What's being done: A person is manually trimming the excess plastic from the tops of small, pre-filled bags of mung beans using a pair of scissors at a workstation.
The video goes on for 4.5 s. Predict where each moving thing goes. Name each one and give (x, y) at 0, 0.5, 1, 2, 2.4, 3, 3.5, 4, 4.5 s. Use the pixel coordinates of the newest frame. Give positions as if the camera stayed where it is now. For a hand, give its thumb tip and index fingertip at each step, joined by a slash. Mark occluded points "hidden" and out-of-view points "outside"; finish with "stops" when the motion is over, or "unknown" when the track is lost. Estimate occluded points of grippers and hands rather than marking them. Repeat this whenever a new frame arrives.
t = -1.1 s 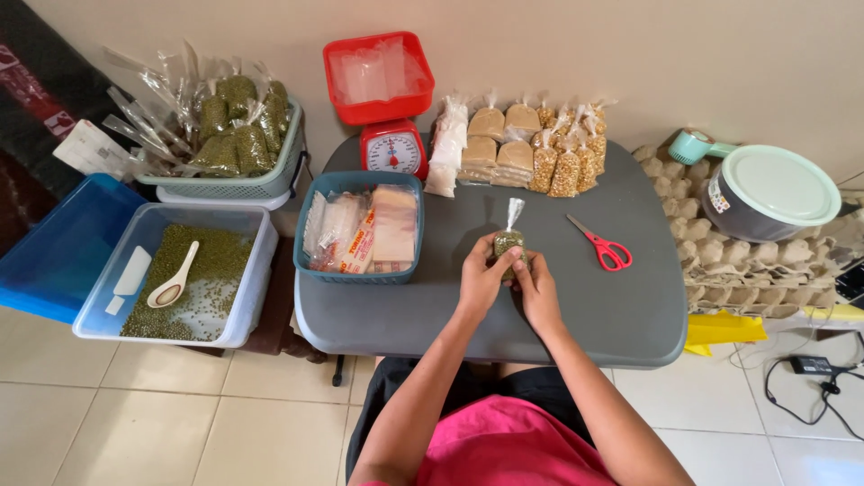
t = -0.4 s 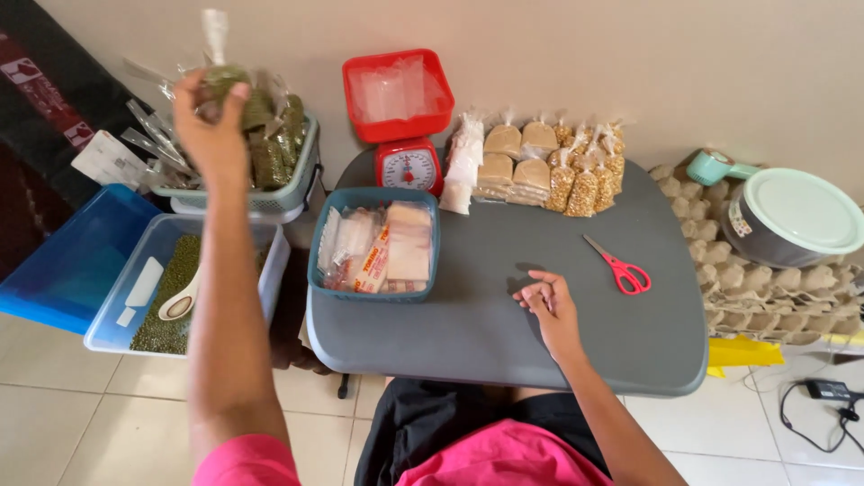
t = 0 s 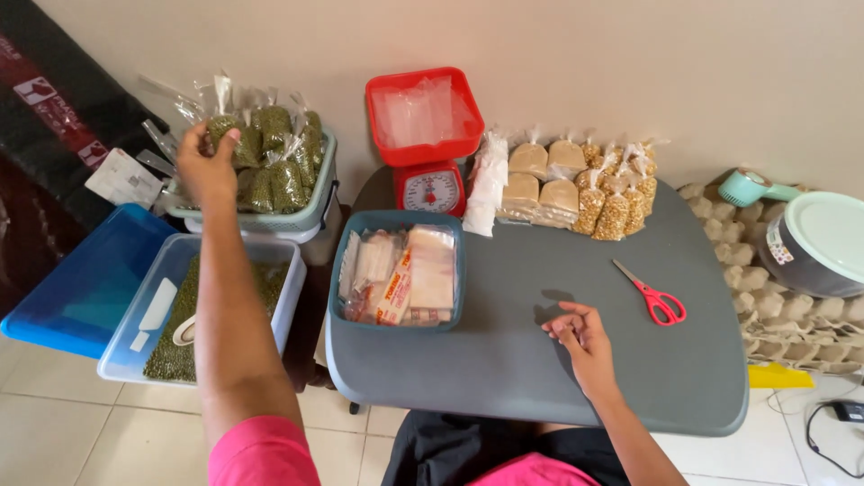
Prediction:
small tied bag of mung beans: (223, 131) (263, 139) (263, 143) (268, 152) stops
red-handled scissors: (653, 297) (653, 297) (653, 297) (653, 297) (647, 298) (616, 306) (547, 286) (402, 254) (407, 269)
left hand: (235, 134)/(212, 123) (272, 142)/(249, 139) (254, 142)/(237, 144) (354, 282)/(343, 251) (338, 284)/(340, 244) (382, 281)/(387, 259) (559, 302)/(552, 284) (406, 262)/(398, 246) (411, 273)/(396, 256)
right hand: (560, 324)/(561, 309) (554, 324)/(556, 309) (553, 323)/(554, 309) (670, 313)/(682, 296) (661, 319)/(674, 297) (624, 326)/(635, 310) (561, 327)/(573, 304) (568, 333)/(574, 315) (567, 334)/(571, 318)

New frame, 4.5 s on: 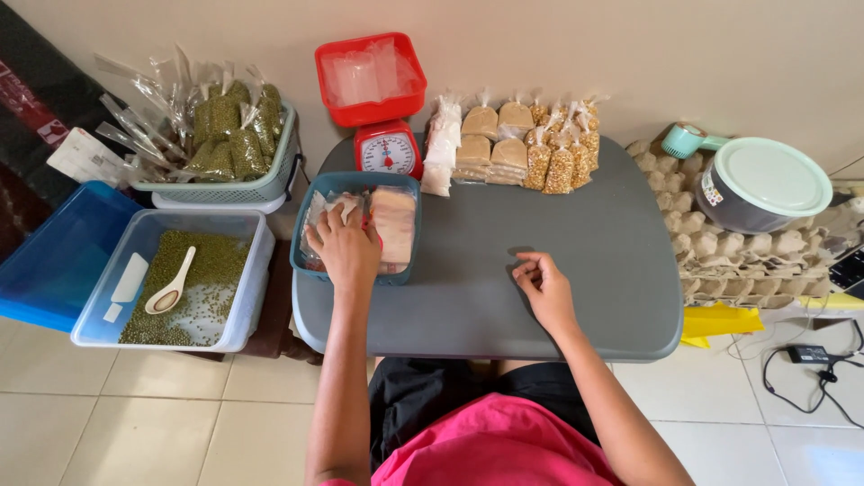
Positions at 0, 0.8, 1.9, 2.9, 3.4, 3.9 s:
left hand: (370, 227)/(356, 212) (561, 293)/(573, 260) (508, 270)/(492, 244) (569, 285)/(570, 247) (479, 237)/(506, 218) (501, 292)/(503, 285)
right hand: (516, 274)/(520, 259) (530, 266)/(515, 252) (623, 229)/(640, 205) (571, 243)/(520, 231) (490, 309)/(475, 258) (560, 263)/(561, 260)

